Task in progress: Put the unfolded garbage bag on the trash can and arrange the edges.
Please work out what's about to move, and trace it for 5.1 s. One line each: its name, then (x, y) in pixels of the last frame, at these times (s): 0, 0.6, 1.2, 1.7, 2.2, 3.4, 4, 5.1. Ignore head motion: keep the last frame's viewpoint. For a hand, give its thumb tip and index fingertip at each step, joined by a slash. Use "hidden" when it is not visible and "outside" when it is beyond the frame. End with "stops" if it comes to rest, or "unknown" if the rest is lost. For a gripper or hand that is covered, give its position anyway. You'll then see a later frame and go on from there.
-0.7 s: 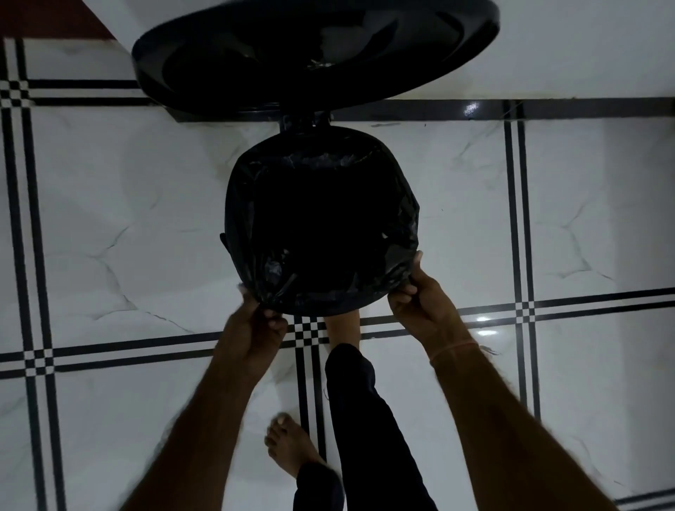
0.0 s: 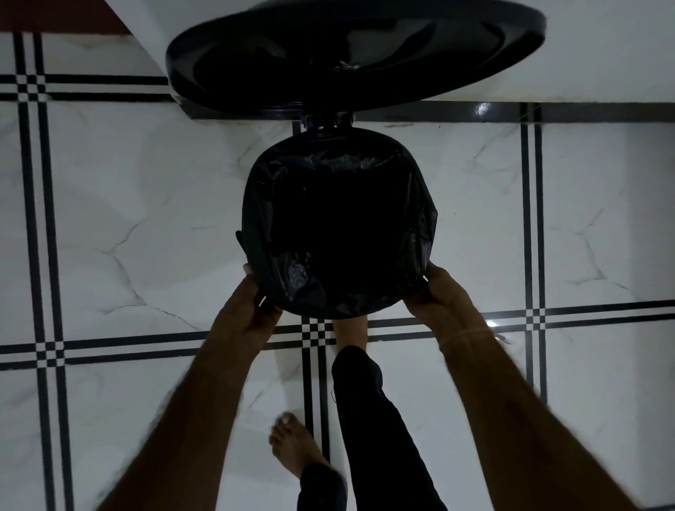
left hand: (259, 262)/(273, 265) (245, 197)/(247, 214) (267, 140)/(271, 156) (209, 206)/(223, 243) (252, 265)/(266, 263) (253, 284)/(278, 273) (298, 300)/(319, 291) (257, 151)/(258, 163)
right hand: (412, 257)/(402, 258) (426, 175)/(414, 192) (393, 128)/(387, 154) (436, 165)/(431, 186) (426, 237)/(406, 251) (317, 247)/(329, 238) (424, 265)/(382, 270) (387, 127)/(380, 153)

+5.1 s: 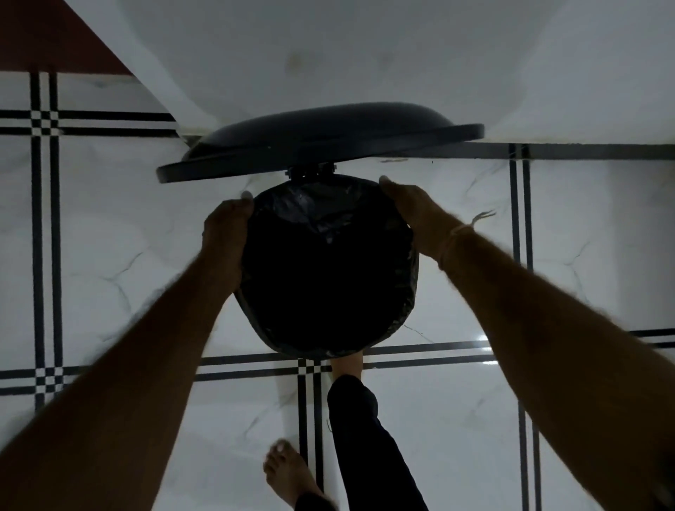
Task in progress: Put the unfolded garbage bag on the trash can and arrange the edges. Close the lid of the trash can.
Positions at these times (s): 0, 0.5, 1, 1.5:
round black trash can lid: (320, 139) (320, 139) (320, 281) (321, 292)
left hand: (258, 200)/(259, 207) (134, 190)/(186, 197) (292, 317)/(233, 276) (305, 342)/(225, 283)
right hand: (379, 179)/(373, 202) (514, 106)/(454, 114) (373, 295)/(403, 238) (365, 319)/(390, 253)

